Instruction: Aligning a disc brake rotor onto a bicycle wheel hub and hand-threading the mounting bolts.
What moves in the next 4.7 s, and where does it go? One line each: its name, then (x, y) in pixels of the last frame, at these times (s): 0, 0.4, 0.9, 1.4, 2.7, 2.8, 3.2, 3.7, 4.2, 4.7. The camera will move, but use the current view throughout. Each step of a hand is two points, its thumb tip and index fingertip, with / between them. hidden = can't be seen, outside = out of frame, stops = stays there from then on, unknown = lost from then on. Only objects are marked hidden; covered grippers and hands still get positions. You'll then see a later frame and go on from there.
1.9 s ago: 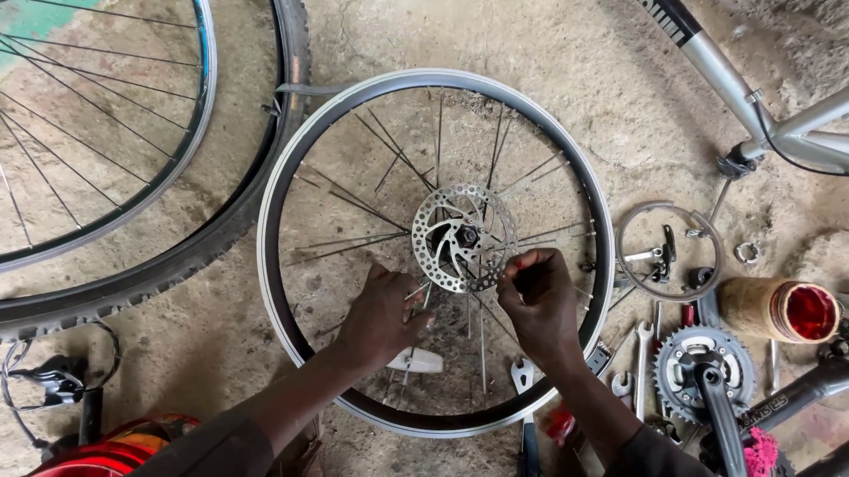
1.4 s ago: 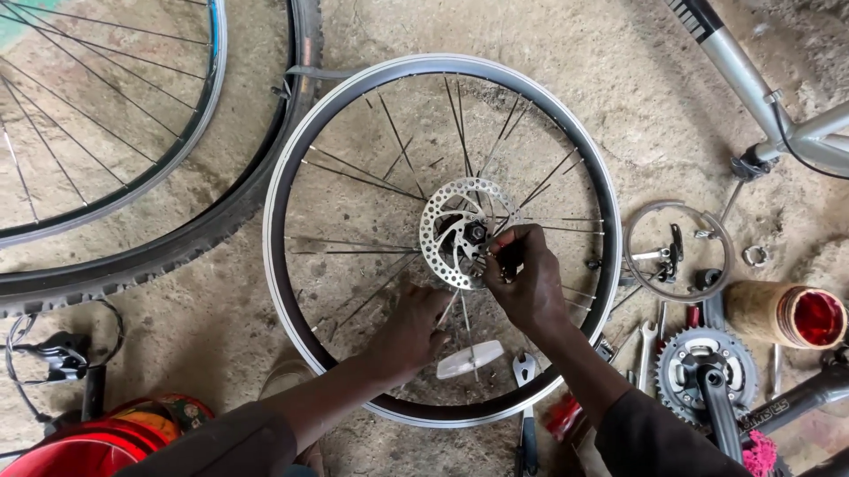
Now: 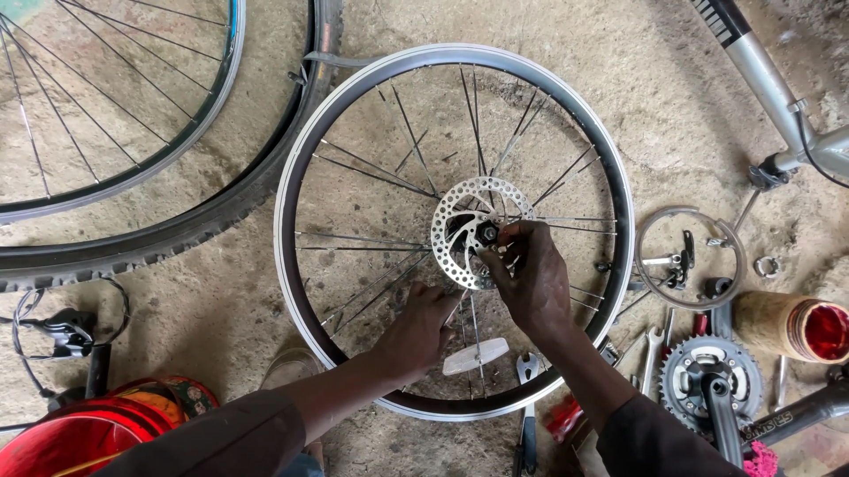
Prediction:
bicycle wheel with disc brake rotor: (454, 232) (454, 230) (454, 229) (455, 231) (462, 223) (458, 211) (458, 198) (456, 191) (463, 190) (464, 190)
left hand: (453, 331)/(462, 294) (453, 331)/(462, 295) (453, 337)/(460, 305) (454, 333)/(461, 303) (452, 306)/(438, 295) (446, 293)/(433, 282) (443, 278)/(430, 267) (467, 333)/(473, 312) (470, 297)/(478, 272) (493, 281)/(483, 273)
right hand: (489, 252)/(509, 235) (494, 251)/(510, 233) (494, 255)/(508, 232) (495, 252)/(505, 233) (528, 273)/(552, 243) (528, 266)/(550, 238) (600, 273)/(642, 258) (612, 297)/(651, 288) (624, 300)/(664, 293) (630, 296)/(662, 293)

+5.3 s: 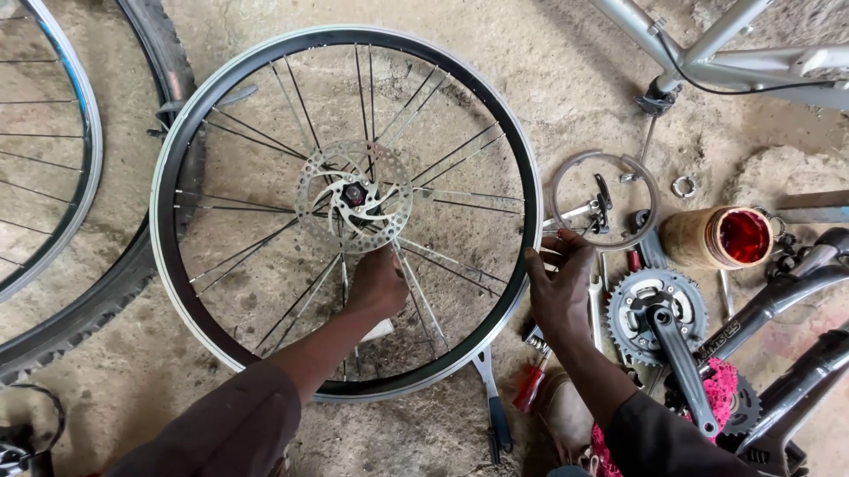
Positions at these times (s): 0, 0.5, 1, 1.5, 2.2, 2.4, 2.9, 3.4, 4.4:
bicycle wheel with disc brake rotor: (348, 212) (351, 207) (354, 203) (355, 200) (346, 204) (349, 202) (353, 226) (350, 234) (297, 228)
left hand: (396, 276)/(393, 266) (383, 267)/(393, 268) (422, 293)/(414, 324) (430, 249)/(428, 254) (432, 279)/(424, 283) (313, 262)/(307, 271) (292, 295)/(307, 312) (315, 330)/(315, 345) (356, 318)/(365, 320)
right hand: (531, 250)/(565, 235) (530, 252)/(561, 239) (525, 260)/(554, 242) (524, 258)/(555, 245) (512, 268)/(549, 240) (471, 293)/(500, 252) (458, 284)/(477, 266) (466, 296)/(490, 268) (402, 295)/(405, 256)

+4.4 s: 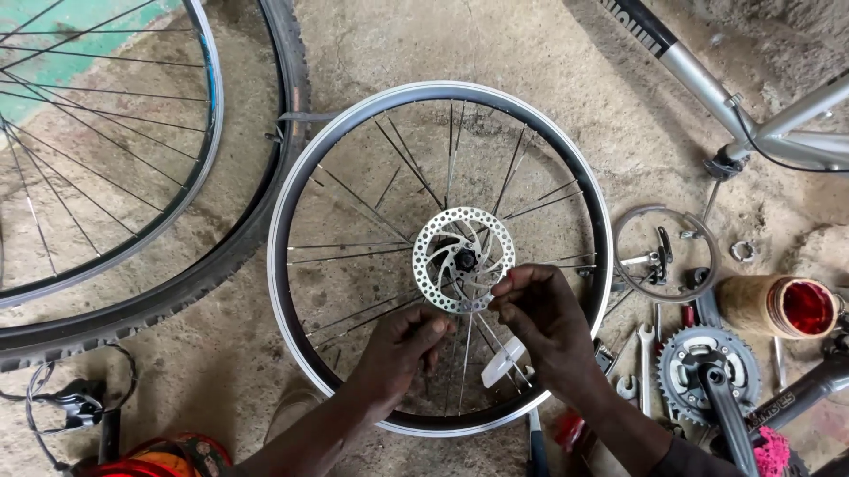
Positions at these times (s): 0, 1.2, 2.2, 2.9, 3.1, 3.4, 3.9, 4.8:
small metal bolt: hidden (460, 320) (464, 316) (464, 317) (465, 317) (466, 316) (480, 310) (481, 311)
left hand: (444, 330)/(451, 333) (444, 308)/(457, 337) (451, 314)/(460, 341) (450, 314)/(459, 349) (457, 317)/(465, 343) (464, 316)/(461, 339) (435, 318)/(440, 345) (463, 316)/(469, 309)
right hand: (501, 317)/(508, 281) (465, 334)/(481, 307) (467, 332)/(490, 289) (464, 335)/(498, 288) (466, 335)/(501, 288) (464, 333)/(500, 292) (480, 326)/(515, 282) (488, 323)/(504, 291)

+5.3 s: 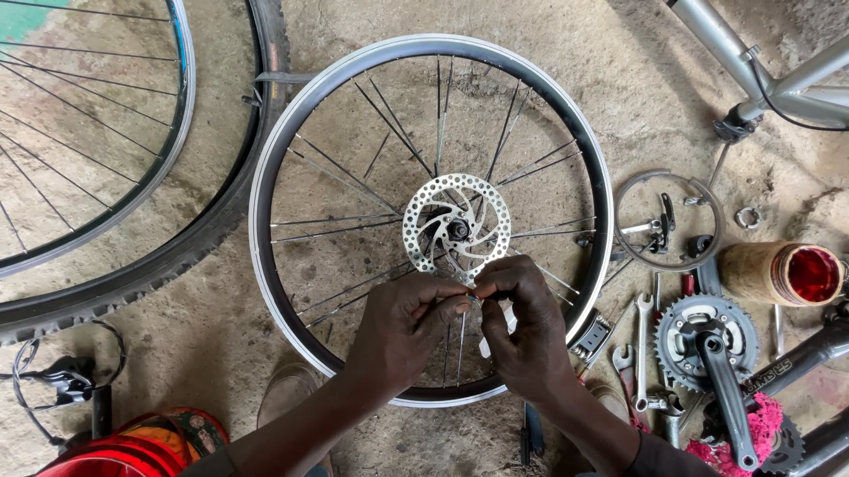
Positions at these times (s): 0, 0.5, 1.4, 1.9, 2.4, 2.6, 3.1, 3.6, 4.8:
small metal bolt: (474, 297) (472, 298) (472, 291) (467, 295) (471, 289) (468, 292) (468, 290) (464, 291) (457, 283)
left hand: (469, 308)/(469, 302) (470, 308)/(466, 310) (465, 299)/(464, 309) (461, 298)/(461, 310) (463, 308)/(467, 285) (461, 308)/(465, 291) (460, 305)/(463, 292) (460, 304)/(460, 302) (451, 300)/(452, 291)
right hand: (489, 317)/(481, 295) (492, 316)/(480, 304) (473, 311)/(484, 285) (466, 313)/(485, 290) (475, 309)/(498, 281) (471, 309)/(493, 281) (482, 308)/(475, 295) (481, 305)/(472, 294) (497, 317)/(482, 291)

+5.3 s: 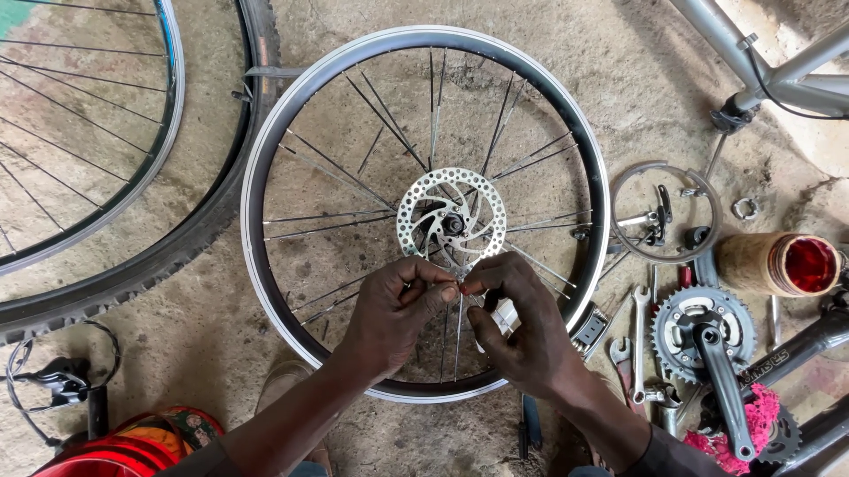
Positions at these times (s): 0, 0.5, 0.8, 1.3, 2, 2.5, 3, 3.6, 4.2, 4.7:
left hand: (455, 299)/(450, 292) (442, 289)/(441, 288) (452, 299)/(453, 301) (459, 321)/(455, 333) (448, 309)/(446, 326) (414, 282)/(429, 307) (414, 291)/(426, 312) stops
right hand: (472, 320)/(466, 296) (459, 324)/(461, 302) (479, 308)/(479, 283) (479, 329)/(470, 290) (462, 323)/(464, 283) (481, 285)/(492, 257) (468, 231)/(478, 202) (464, 228)/(476, 200) (468, 226)/(478, 199) (463, 227)/(468, 200)

